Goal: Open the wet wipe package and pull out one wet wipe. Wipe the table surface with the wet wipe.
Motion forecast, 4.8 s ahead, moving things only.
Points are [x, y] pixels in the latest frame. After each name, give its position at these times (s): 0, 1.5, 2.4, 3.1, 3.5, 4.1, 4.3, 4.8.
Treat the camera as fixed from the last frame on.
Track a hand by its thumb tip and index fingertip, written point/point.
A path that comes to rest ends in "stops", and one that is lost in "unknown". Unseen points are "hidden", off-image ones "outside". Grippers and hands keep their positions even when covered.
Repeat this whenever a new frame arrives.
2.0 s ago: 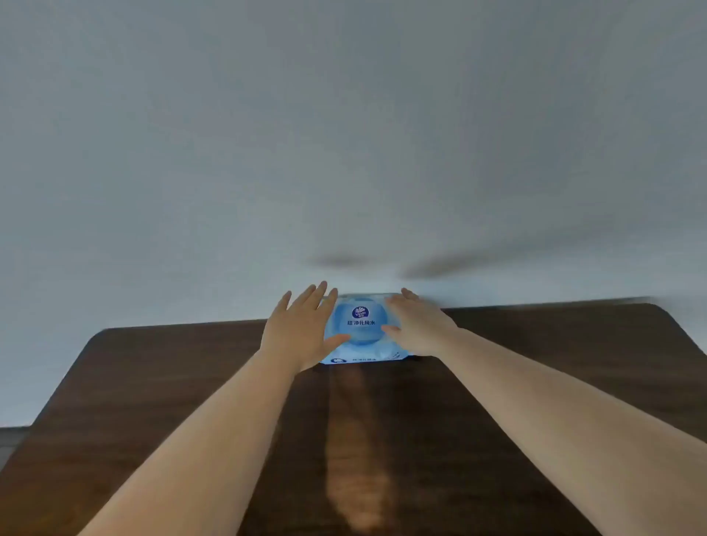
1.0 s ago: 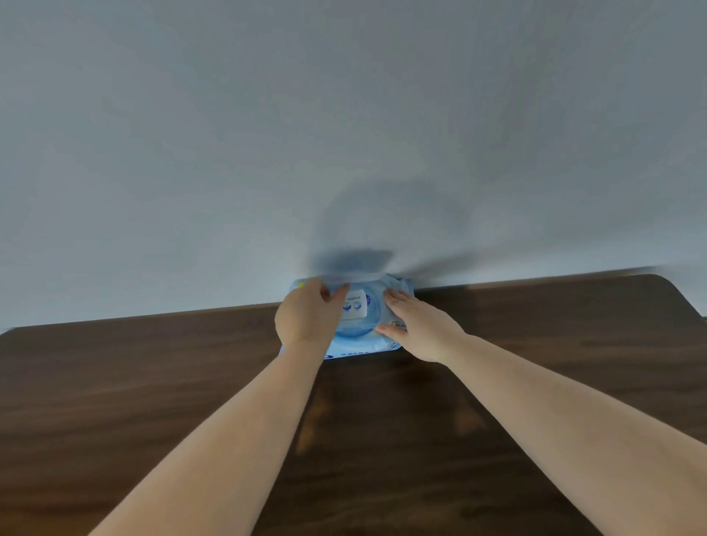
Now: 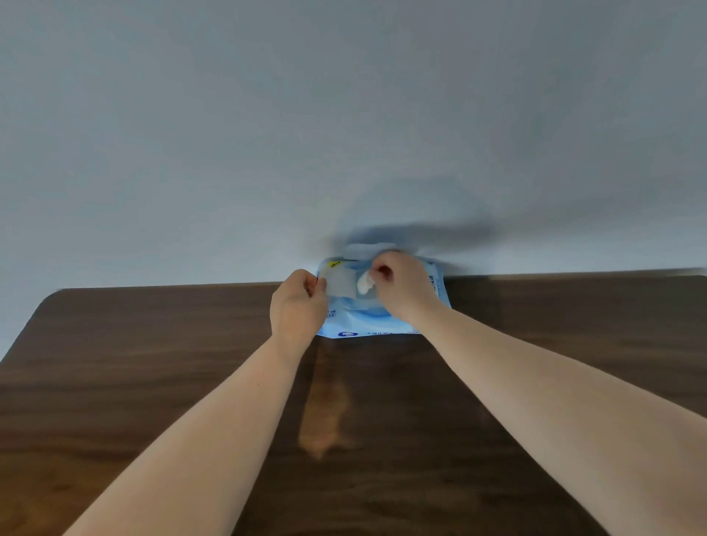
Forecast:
white wet wipe: [366, 283] [187, 342] [120, 400] [59, 393] [153, 386] [424, 382] [521, 377] [697, 393]
left hand: [317, 277]/[314, 289] [167, 348]/[182, 341] [79, 474]/[25, 461] [80, 496]/[12, 468] [83, 498]/[18, 463] [343, 414]/[308, 353] [419, 415]/[383, 350] [554, 405]/[511, 336]
right hand: [377, 271]/[374, 278] [209, 327]/[194, 328] [102, 406]/[107, 372] [23, 414]/[34, 372] [121, 405]/[139, 363] [398, 376]/[415, 341] [495, 371]/[512, 341] [669, 378]/[690, 357]

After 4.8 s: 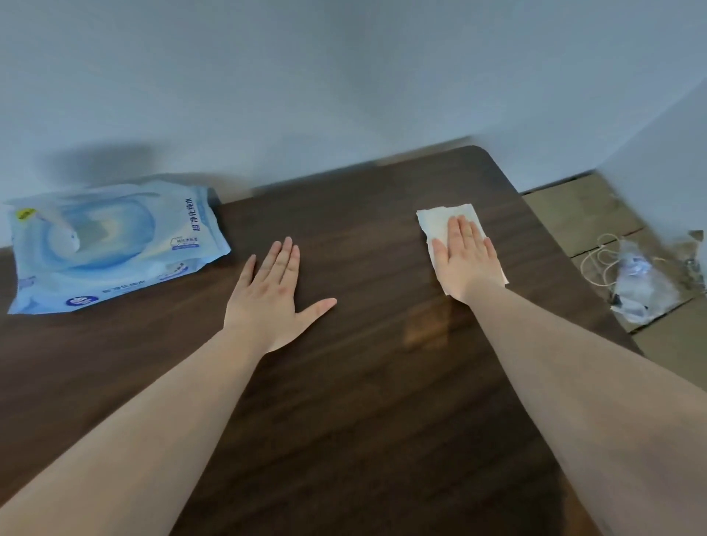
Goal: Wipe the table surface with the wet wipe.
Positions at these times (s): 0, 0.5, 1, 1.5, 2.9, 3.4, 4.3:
white wet wipe: [460, 245] [493, 242] [296, 282] [38, 369] outside [275, 286] [504, 237]
left hand: [333, 295]/[295, 240] [334, 292]/[297, 237] [190, 353]/[149, 301] outside outside [159, 395]/[126, 336] [357, 329]/[339, 269]
right hand: [437, 239]/[455, 217] [470, 234]/[491, 216] [269, 286]/[279, 247] outside outside [245, 290]/[259, 252] [485, 228]/[502, 210]

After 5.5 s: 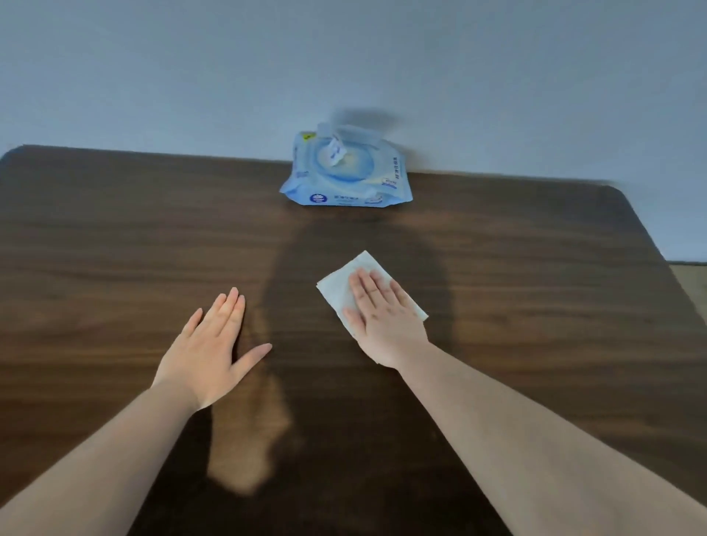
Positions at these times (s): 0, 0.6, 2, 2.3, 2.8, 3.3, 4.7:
white wet wipe: [369, 301] [74, 308] [395, 307] [551, 314] [674, 343] [538, 315] outside
left hand: [270, 341]/[241, 289] [47, 398]/outside [342, 371]/[319, 307] [480, 366]/[464, 301] [538, 362]/[519, 300] [445, 340]/[416, 285] [25, 422]/outside
right hand: [348, 304]/[355, 269] [35, 324]/[44, 284] [373, 306]/[384, 273] [532, 305]/[545, 283] [655, 328]/[674, 314] [522, 309]/[529, 281] outside

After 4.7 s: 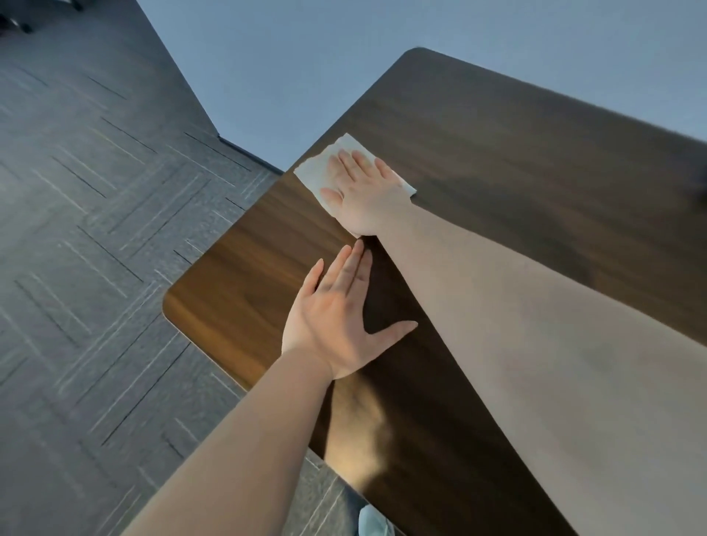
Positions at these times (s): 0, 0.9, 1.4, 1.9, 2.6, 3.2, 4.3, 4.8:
white wet wipe: [350, 180] [659, 413] outside outside outside [485, 340] [641, 425] outside
left hand: [411, 313]/[369, 237] [580, 444]/[524, 335] outside outside outside [391, 400]/[332, 300] [524, 439]/[486, 329] outside
right hand: [328, 184]/[334, 154] [625, 410]/[645, 359] outside outside outside [455, 338]/[478, 293] [607, 412]/[634, 364] outside

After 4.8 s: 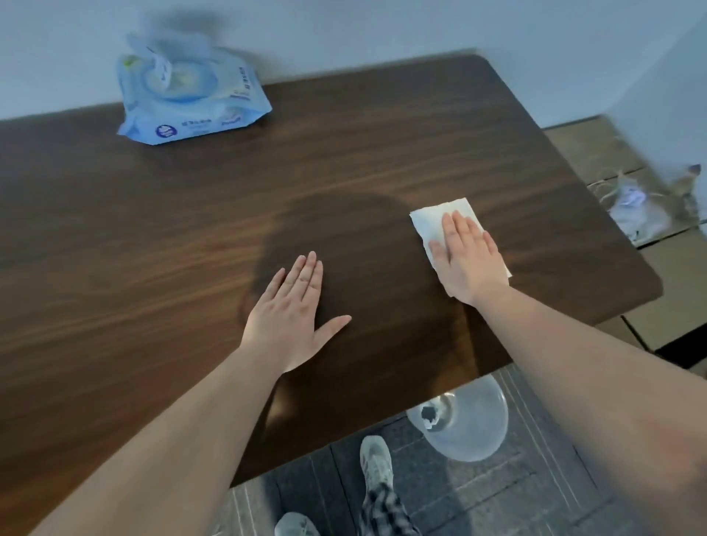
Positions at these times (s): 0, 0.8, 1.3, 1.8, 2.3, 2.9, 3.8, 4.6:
white wet wipe: [457, 245] [592, 288] [444, 298] [140, 394] outside outside [434, 302] [615, 272]
left hand: [348, 310]/[319, 253] [494, 277]/[467, 224] [359, 291]/[335, 240] outside outside outside [323, 296]/[311, 251] [576, 251]/[566, 214]
right hand: [435, 240]/[447, 215] [572, 281]/[584, 257] [427, 306]/[431, 267] [111, 421]/[101, 368] outside outside [409, 304]/[424, 267] [599, 265]/[619, 244]

